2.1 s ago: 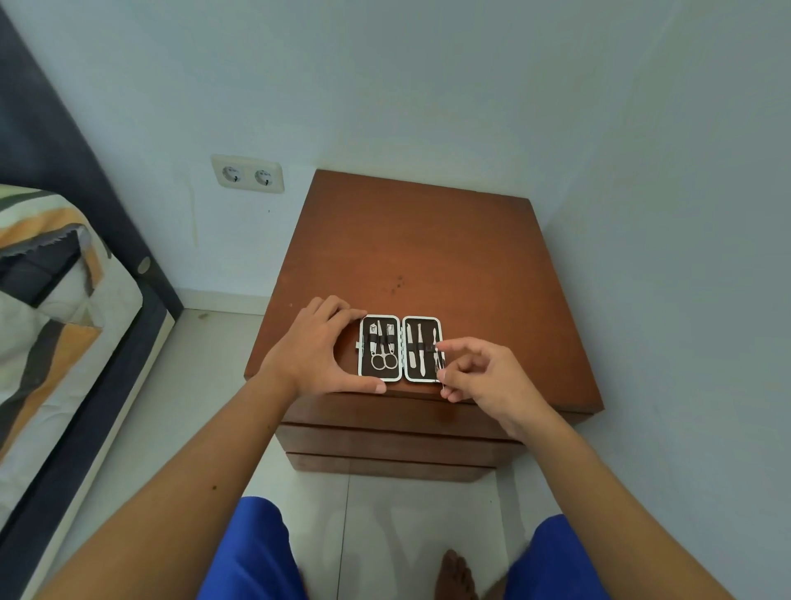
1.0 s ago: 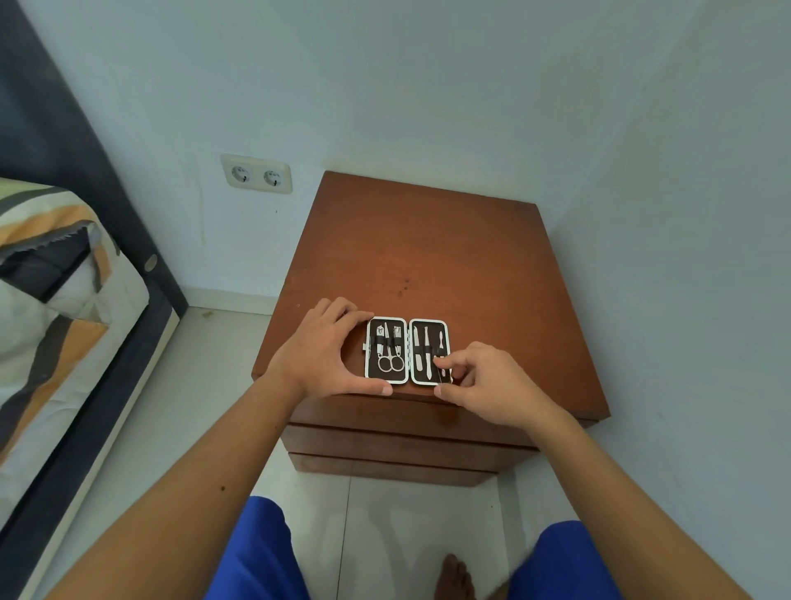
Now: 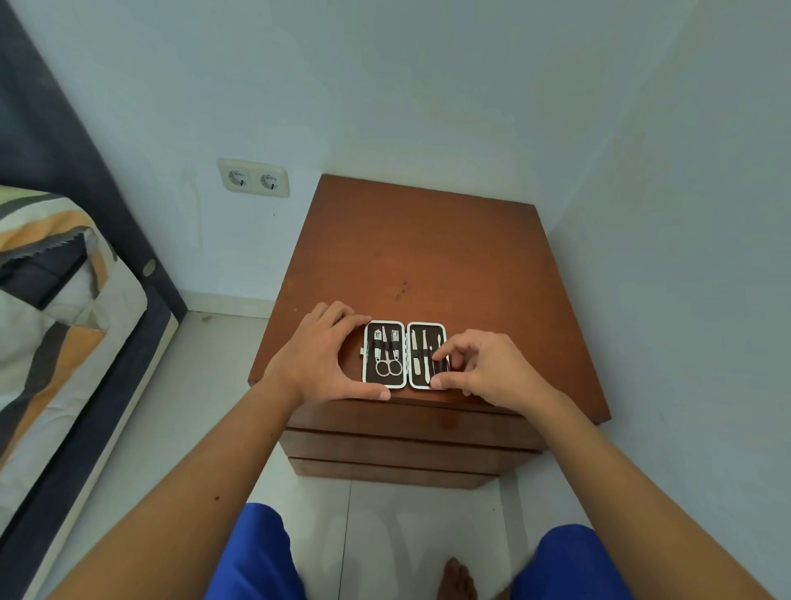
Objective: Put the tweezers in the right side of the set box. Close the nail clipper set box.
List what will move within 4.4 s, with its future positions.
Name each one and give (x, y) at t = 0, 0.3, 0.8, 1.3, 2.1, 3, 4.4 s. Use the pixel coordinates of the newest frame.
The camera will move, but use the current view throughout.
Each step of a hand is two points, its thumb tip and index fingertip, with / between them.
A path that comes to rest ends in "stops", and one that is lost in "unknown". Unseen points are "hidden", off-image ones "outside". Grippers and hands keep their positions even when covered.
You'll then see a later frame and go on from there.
left hand: (391, 395)/(371, 317) (390, 394)/(371, 318) (391, 394)/(370, 317) (392, 395)/(372, 317) (390, 395)/(371, 317) (390, 394)/(371, 316) (377, 401)/(362, 336)
right hand: (432, 385)/(434, 358) (432, 380)/(428, 343) (430, 370)/(426, 332) (431, 363)/(427, 329) (433, 369)/(437, 331) (433, 370)/(436, 344) (397, 382)/(412, 328)

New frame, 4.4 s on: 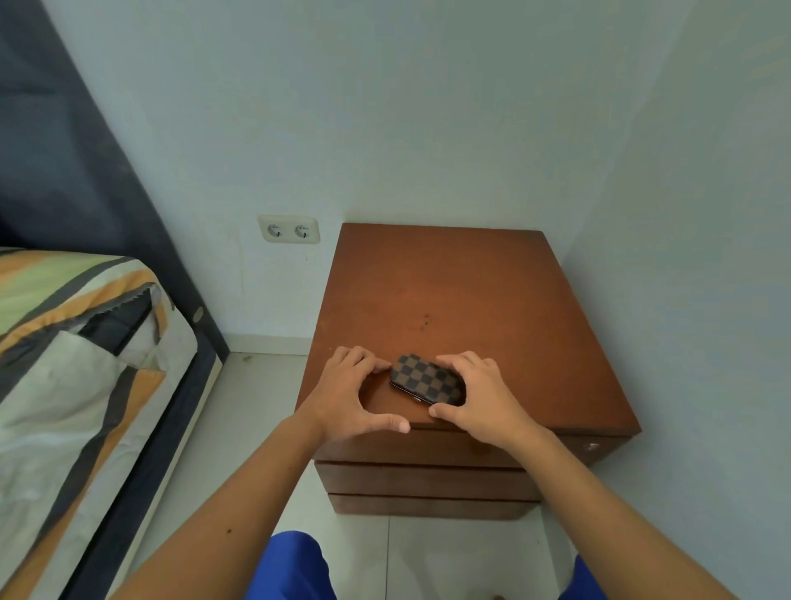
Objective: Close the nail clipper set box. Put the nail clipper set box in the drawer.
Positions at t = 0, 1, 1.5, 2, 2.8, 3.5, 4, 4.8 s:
wooden nightstand drawer: (451, 450) (451, 450) (451, 450) (451, 450) (451, 466) (462, 542) (466, 554) (466, 554)
left hand: (410, 422)/(392, 364) (419, 381)/(412, 355) (417, 381)/(411, 351) (396, 401)/(376, 361) (340, 453)/(302, 417) (297, 548)/(277, 521) (322, 536)/(288, 485) (389, 362)/(376, 332)
right hand: (428, 405)/(438, 354) (449, 391)/(453, 352) (449, 391)/(453, 350) (492, 409)/(501, 369) (600, 466)/(616, 441) (668, 581)/(668, 557) (637, 552)/(646, 509) (447, 394)/(445, 342)

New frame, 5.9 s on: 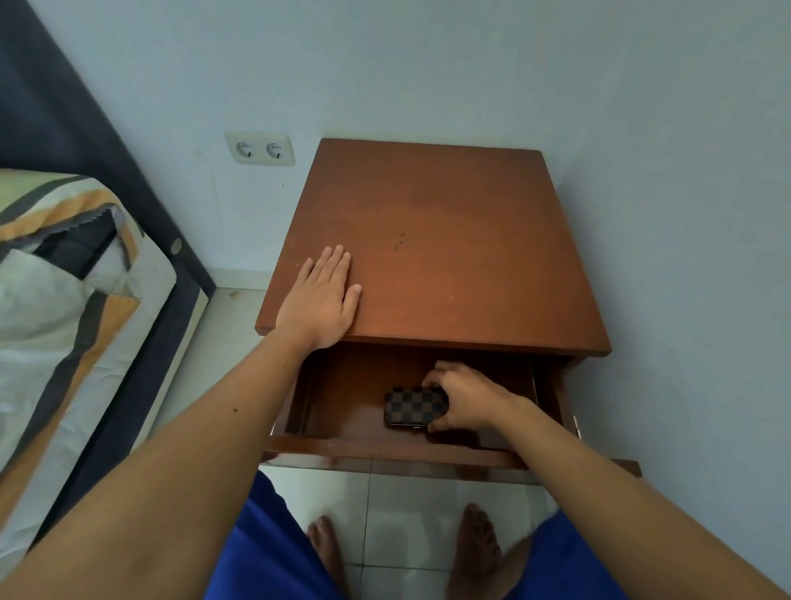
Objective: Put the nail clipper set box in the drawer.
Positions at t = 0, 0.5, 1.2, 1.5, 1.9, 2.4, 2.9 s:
checkered nail clipper set box: (415, 407) (416, 407) (418, 383) hidden hidden hidden hidden
wooden nightstand drawer: (433, 461) (433, 461) (421, 424) (423, 390) (415, 366) stops
right hand: (428, 429)/(425, 383) (421, 423)/(422, 379) (427, 424)/(469, 321) (426, 376)/(464, 286) (429, 353)/(461, 289) (425, 296)/(454, 260) (427, 281)/(462, 247)

